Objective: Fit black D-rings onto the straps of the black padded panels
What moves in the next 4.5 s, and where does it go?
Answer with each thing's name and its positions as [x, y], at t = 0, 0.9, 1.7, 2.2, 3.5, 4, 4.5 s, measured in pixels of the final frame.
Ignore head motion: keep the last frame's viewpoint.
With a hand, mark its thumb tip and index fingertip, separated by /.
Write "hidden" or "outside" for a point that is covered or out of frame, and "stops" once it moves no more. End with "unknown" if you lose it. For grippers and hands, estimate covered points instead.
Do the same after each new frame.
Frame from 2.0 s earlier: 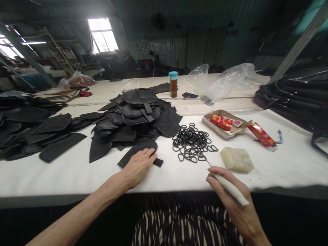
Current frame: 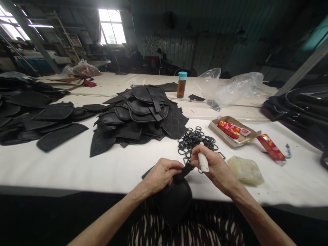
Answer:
white-handled awl: [203, 159] [207, 165] [201, 170] [189, 211] [194, 200] stops
black padded panel with strap: [172, 195] [172, 198] [179, 188] [169, 186] [169, 181] [170, 184] [170, 184]
black D-ring: [188, 165] [185, 167] [181, 165] [173, 198] hidden hidden hidden
left hand: [181, 172]/[186, 175] [180, 170]/[184, 174] [176, 170]/[175, 170] [177, 182]/[180, 197] [170, 179]/[180, 186] [178, 188]/[184, 194] [175, 187]/[181, 202]
right hand: [195, 162]/[193, 160] [192, 164]/[197, 161] [189, 166]/[192, 163] [179, 212]/[180, 230] [183, 192]/[184, 187] [182, 191]/[185, 189] [181, 192]/[183, 193]

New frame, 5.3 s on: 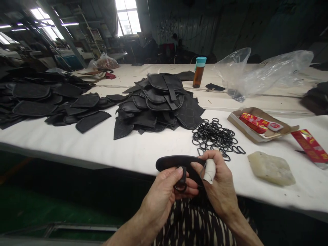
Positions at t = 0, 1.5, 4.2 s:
white-handled awl: [210, 170] [236, 205] hidden
black D-ring: [180, 185] [185, 175] [185, 174]
left hand: [183, 167]/[190, 176] [185, 162]/[191, 167] [186, 167]/[192, 173]
right hand: [196, 163]/[202, 164] [224, 193]/[215, 185] unknown

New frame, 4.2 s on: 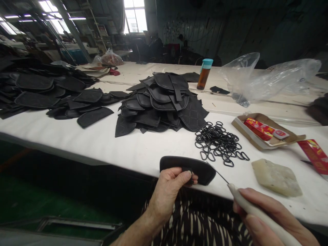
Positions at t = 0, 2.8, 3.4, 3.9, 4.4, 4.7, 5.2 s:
white-handled awl: hidden hidden hidden [302, 222] [256, 194] [233, 173] [209, 154]
black padded panel with strap: hidden hidden hidden [185, 166] [192, 164] [188, 180] [196, 182]
small bunch of black padded panels: hidden [152, 139] [154, 139] [145, 136] stops
left hand: [191, 171]/[196, 177] [145, 136]/[144, 136] [150, 130]/[149, 130] [174, 156]/[184, 144] [185, 149]/[185, 153] [188, 158]/[189, 163] [191, 160]/[193, 163]

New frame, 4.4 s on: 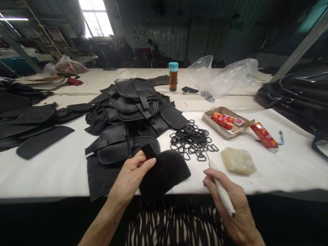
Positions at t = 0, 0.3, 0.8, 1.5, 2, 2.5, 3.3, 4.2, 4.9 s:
white-handled awl: [220, 187] [202, 171] [183, 156] [184, 156] [177, 159] [174, 158] [184, 157] [167, 177] [182, 169]
black padded panel with strap: [163, 174] [160, 192] [170, 191] [167, 195] [166, 196] [166, 196] [165, 197] [161, 197] [166, 197]
left hand: [154, 160]/[157, 163] [158, 169]/[161, 172] [163, 169]/[167, 171] [165, 167]/[167, 172] [164, 167]/[167, 171] [164, 167]/[167, 173] [163, 167]/[167, 174] [160, 169]/[163, 175] [164, 171]/[166, 166]
right hand: [208, 183]/[206, 174] [195, 167]/[190, 161] [184, 158]/[178, 149] [184, 159]/[179, 151] [182, 161]/[174, 153] [182, 160]/[173, 154] [179, 155]/[176, 152] [166, 174]/[158, 177] [171, 165]/[177, 161]

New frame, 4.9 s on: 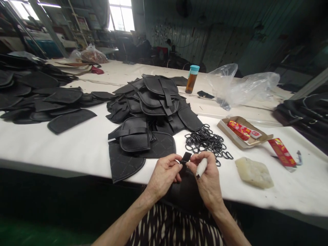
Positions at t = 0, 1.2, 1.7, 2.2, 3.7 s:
white-handled awl: [202, 167] [201, 218] [203, 198] [204, 197] [212, 184]
black padded panel with strap: [184, 190] [186, 179] [185, 178] [184, 181] [184, 183]
black D-ring: [184, 162] hidden hidden hidden [184, 201]
left hand: [184, 165]/[184, 162] [188, 173]/[191, 182] [186, 179]/[194, 186] unknown
right hand: [191, 161]/[197, 159] [196, 207]/[188, 215] [193, 190]/[197, 189] [193, 189]/[198, 189] [199, 173]/[204, 172]

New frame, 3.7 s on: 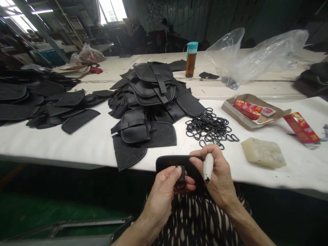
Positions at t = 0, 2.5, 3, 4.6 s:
white-handled awl: [208, 167] outside [320, 163] [222, 157]
black padded panel with strap: [180, 167] [175, 138] [175, 140] [180, 146]
black D-ring: [180, 184] [177, 151] [177, 153] [181, 157]
left hand: [181, 165]/[188, 174] [175, 142]/[180, 143] [175, 146]/[180, 146] [180, 148]/[186, 151]
right hand: [195, 158]/[200, 156] [308, 155]/[310, 167] [286, 148]/[289, 158] [205, 147]/[204, 154]

